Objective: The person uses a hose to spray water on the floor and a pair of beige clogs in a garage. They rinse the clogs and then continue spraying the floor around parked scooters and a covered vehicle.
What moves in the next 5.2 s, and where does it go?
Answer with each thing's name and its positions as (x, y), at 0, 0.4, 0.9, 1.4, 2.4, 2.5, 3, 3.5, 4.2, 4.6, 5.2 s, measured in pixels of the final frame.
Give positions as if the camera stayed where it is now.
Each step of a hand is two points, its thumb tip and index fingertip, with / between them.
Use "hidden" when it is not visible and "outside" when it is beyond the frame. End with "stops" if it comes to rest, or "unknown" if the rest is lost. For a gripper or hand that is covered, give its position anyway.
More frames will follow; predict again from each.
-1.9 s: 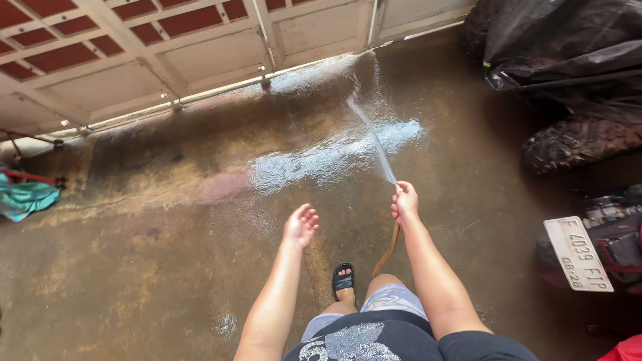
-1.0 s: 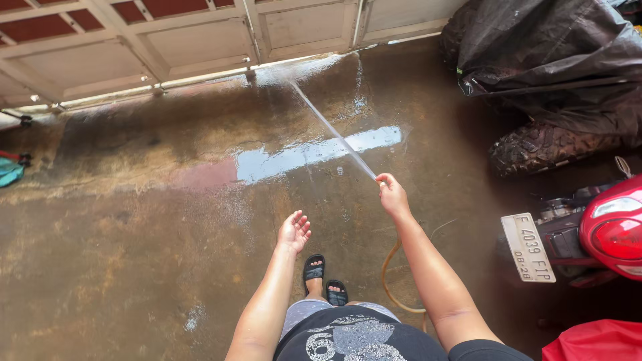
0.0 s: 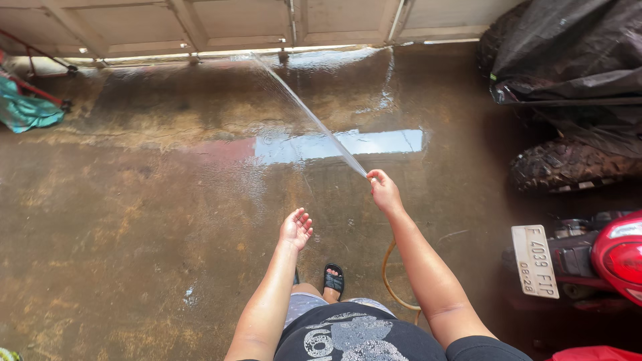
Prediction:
beige water hose: (385, 276) (366, 283) (330, 304) (306, 305) (297, 314) (299, 314) (319, 353) (338, 334) (406, 265) (419, 258) (429, 253)
left hand: (298, 209)/(302, 208) (274, 217)/(280, 215) (231, 239)/(237, 238) (217, 256)/(223, 254) (215, 268)/(221, 267) (216, 267)/(222, 266) (199, 232)/(207, 235) (267, 228)/(273, 227) (335, 182)/(337, 184) (330, 181)/(334, 184) (356, 170)/(360, 175)
right hand: (372, 178)/(367, 177) (343, 185)/(337, 184) (297, 203)/(291, 202) (274, 216)/(268, 215) (259, 223)/(253, 223) (261, 224)/(255, 225) (254, 270)/(244, 265) (302, 253)/(300, 249) (439, 204)/(438, 201) (456, 184)/(453, 181) (496, 195)/(492, 190)

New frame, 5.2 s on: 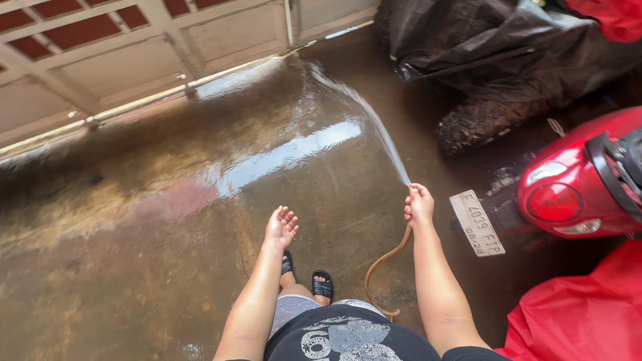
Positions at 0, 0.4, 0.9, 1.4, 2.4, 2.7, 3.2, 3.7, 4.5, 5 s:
beige water hose: (373, 267) (381, 268) (380, 233) (379, 190) (379, 179) (378, 180) (440, 253) (423, 250) (431, 251) (388, 91)
left hand: (280, 205)/(287, 207) (300, 189)/(305, 193) (306, 145)/(310, 150) (293, 135)/(297, 140) (291, 137)/(295, 142) (291, 137)/(294, 141) (299, 132)/(302, 136) (317, 117)/(318, 126) (298, 130)/(303, 134) (315, 101)/(319, 105)
right hand: (415, 189)/(410, 185) (429, 197)/(427, 195) (418, 164)/(416, 163) (398, 117)/(395, 115) (394, 103)/(390, 100) (392, 103)/(389, 100) (368, 119)/(365, 119) (340, 151)/(338, 149) (362, 125)/(365, 122) (389, 91)/(386, 88)

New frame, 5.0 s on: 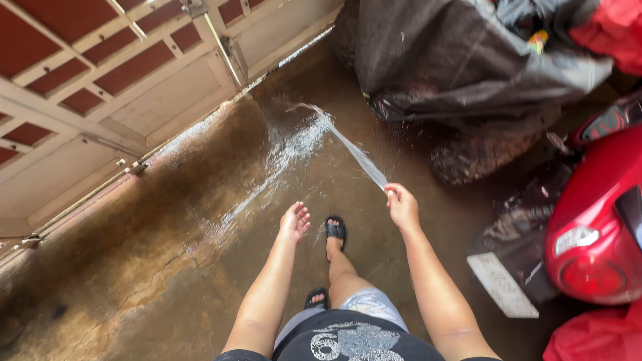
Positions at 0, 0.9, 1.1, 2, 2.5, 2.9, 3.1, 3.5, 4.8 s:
beige water hose: (388, 193) (389, 97) (384, 93) (381, 85) (381, 88) (383, 90) (382, 92) (377, 93) (472, 274)
left hand: (298, 201)/(303, 203) (295, 133)/(299, 134) (291, 128)/(295, 130) (286, 135)/(290, 137) (287, 139)/(291, 142) (288, 141)/(292, 144) (288, 142)/(292, 144) (289, 141)/(294, 144) (316, 163)/(319, 166)
right hand: (390, 192)/(384, 188) (390, 97)/(386, 98) (386, 92)/(381, 94) (384, 84)/(379, 86) (383, 87)/(378, 90) (385, 88)/(381, 91) (383, 90)/(379, 93) (378, 91)/(374, 94) (407, 176)/(404, 176)

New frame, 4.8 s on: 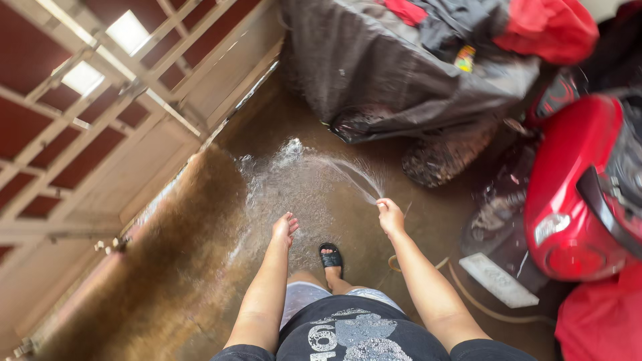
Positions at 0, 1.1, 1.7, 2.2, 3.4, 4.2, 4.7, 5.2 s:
beige water hose: (463, 291) (413, 348) outside outside (433, 312) (479, 346) (446, 327) (440, 321)
left hand: (289, 211)/(295, 211) (369, 257)/(372, 259) (404, 266)/(405, 268) (414, 268)/(417, 270) (387, 264)/(389, 267) (370, 255)/(371, 258) (291, 246)/(294, 248) (279, 257)/(282, 259)
right hand: (380, 204)/(377, 204) (465, 321)/(463, 317) (517, 343)/(517, 341) (497, 315)/(495, 315) (495, 278)/(491, 276) (409, 284)/(405, 283) (369, 265)/(369, 263) (372, 265)/(372, 263)

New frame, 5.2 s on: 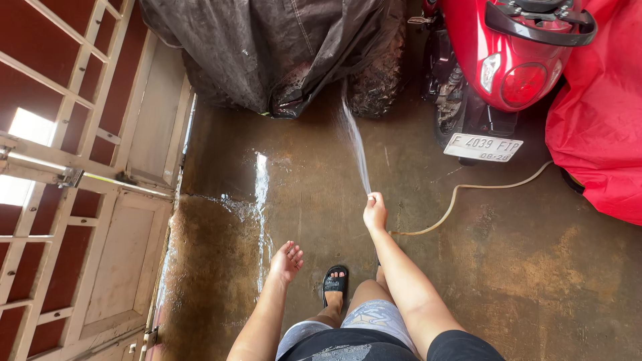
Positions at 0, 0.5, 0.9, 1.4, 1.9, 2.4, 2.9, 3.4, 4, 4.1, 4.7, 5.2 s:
beige water hose: (452, 201) (451, 199) (447, 199) (465, 211) (553, 303) (639, 323) (584, 291) (609, 291) outside outside outside outside
left hand: (290, 240)/(293, 240) (282, 246)/(286, 247) (277, 247)/(281, 247) (343, 210)/(347, 212) (493, 256)/(494, 260) (519, 254)/(517, 258) (533, 214)/(531, 217) (539, 197)/(538, 202) outside outside outside outside
right hand: (371, 195)/(370, 193) (367, 190)/(367, 189) (352, 201)/(350, 200) (403, 233)/(399, 233) outside (617, 319)/(612, 315) (635, 265)/(628, 262) (625, 232)/(617, 231) outside outside outside outside

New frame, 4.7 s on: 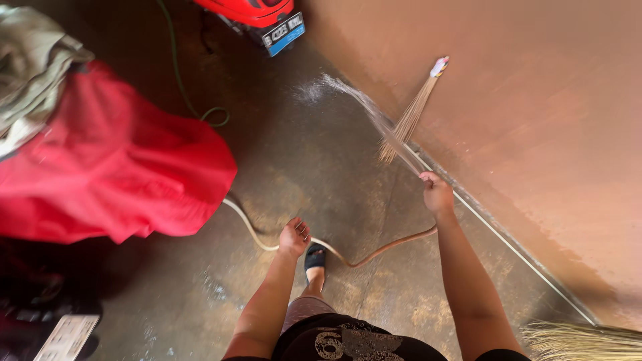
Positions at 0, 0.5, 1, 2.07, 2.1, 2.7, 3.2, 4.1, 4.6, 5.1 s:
beige water hose: (349, 265) (367, 215) (381, 167) (375, 159) (373, 158) (356, 154) (321, 98) (332, 100) (336, 102) (348, 82)
left hand: (297, 216)/(300, 218) (324, 137)/(323, 137) (321, 124)/(332, 128) (306, 175)/(308, 173) (305, 174)/(307, 172) (284, 162)/(288, 161) (261, 127)/(265, 126) (249, 112)/(253, 111) (262, 98)/(264, 97) (354, 89)/(355, 102)
right hand: (429, 177)/(424, 173) (405, 139)/(395, 134) (387, 121)/(384, 124) (365, 71)/(362, 72) (365, 70)/(362, 71) (337, 59)/(334, 61) (299, 19)/(297, 21) (300, 54)/(300, 56) (325, 35)/(324, 34) (356, 61)/(357, 61)

